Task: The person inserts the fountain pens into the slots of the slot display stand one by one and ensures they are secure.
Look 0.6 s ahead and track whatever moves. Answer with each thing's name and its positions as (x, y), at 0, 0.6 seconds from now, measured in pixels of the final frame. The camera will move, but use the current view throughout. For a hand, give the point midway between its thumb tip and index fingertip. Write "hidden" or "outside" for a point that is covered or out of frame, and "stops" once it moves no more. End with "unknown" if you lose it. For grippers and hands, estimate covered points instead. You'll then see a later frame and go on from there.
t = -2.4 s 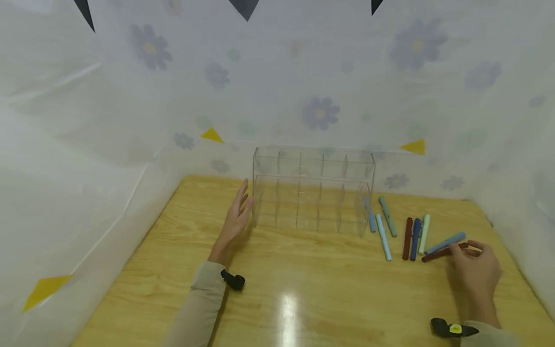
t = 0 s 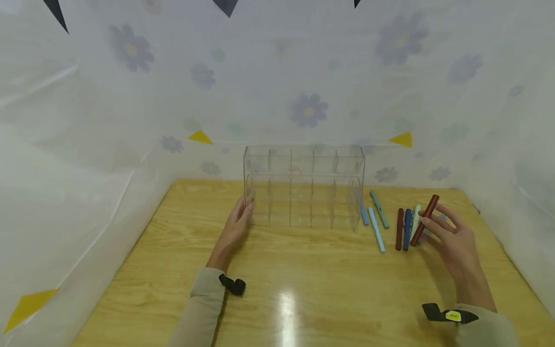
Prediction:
dark red fountain pen: (425, 220) (406, 205)
right hand: (434, 212) (418, 198)

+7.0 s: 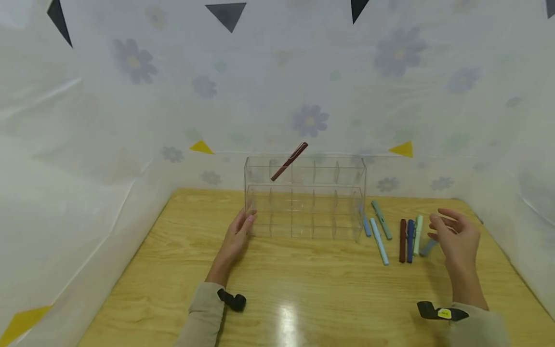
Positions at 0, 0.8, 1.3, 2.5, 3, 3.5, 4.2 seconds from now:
medium blue fountain pen: (433, 242) (433, 242) (436, 243) (434, 229) (429, 223) (405, 218) (390, 200)
right hand: (438, 212) (445, 233) (441, 237) (439, 219) (435, 209) (416, 206) (402, 183)

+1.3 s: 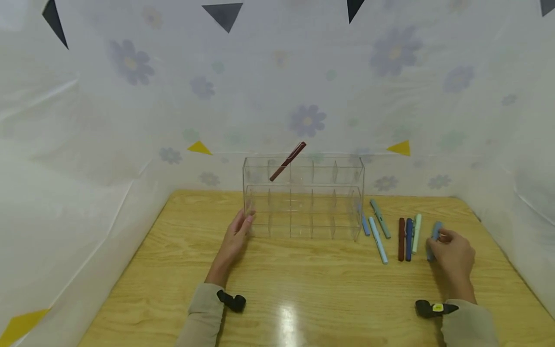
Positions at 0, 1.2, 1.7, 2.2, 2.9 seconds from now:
medium blue fountain pen: (434, 241) (432, 227) (427, 222) (404, 218) (388, 200)
right hand: (439, 235) (437, 218) (433, 207) (414, 205) (400, 182)

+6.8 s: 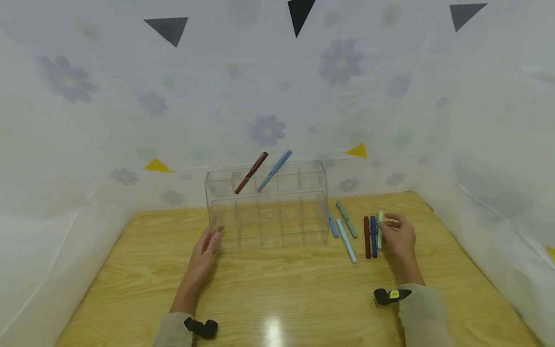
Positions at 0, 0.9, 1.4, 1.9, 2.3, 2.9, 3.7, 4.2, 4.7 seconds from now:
pale green fountain pen: (380, 230) (380, 231) (381, 229) (383, 218) (382, 216) (377, 211) (356, 193) (336, 168) (313, 149)
right hand: (386, 219) (382, 222) (385, 221) (392, 208) (393, 204) (388, 197) (370, 178) (351, 151) (329, 132)

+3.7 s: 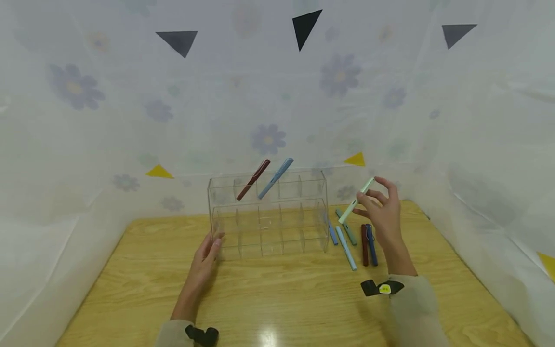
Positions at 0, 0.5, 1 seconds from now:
pale green fountain pen: (356, 200) (337, 175) (314, 157)
right hand: (369, 185) (351, 159) (330, 141)

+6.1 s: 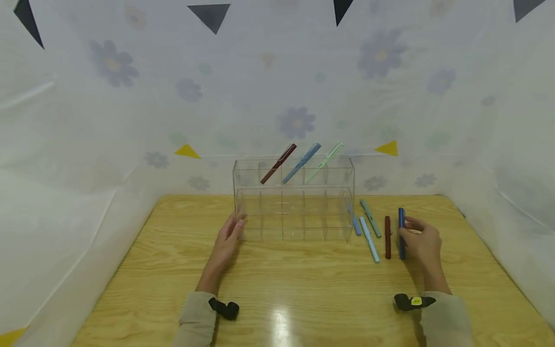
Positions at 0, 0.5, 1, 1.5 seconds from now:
navy blue fountain pen: (401, 233) (406, 226) (392, 219) (382, 206)
right hand: (405, 224) (405, 212) (394, 201) (390, 185)

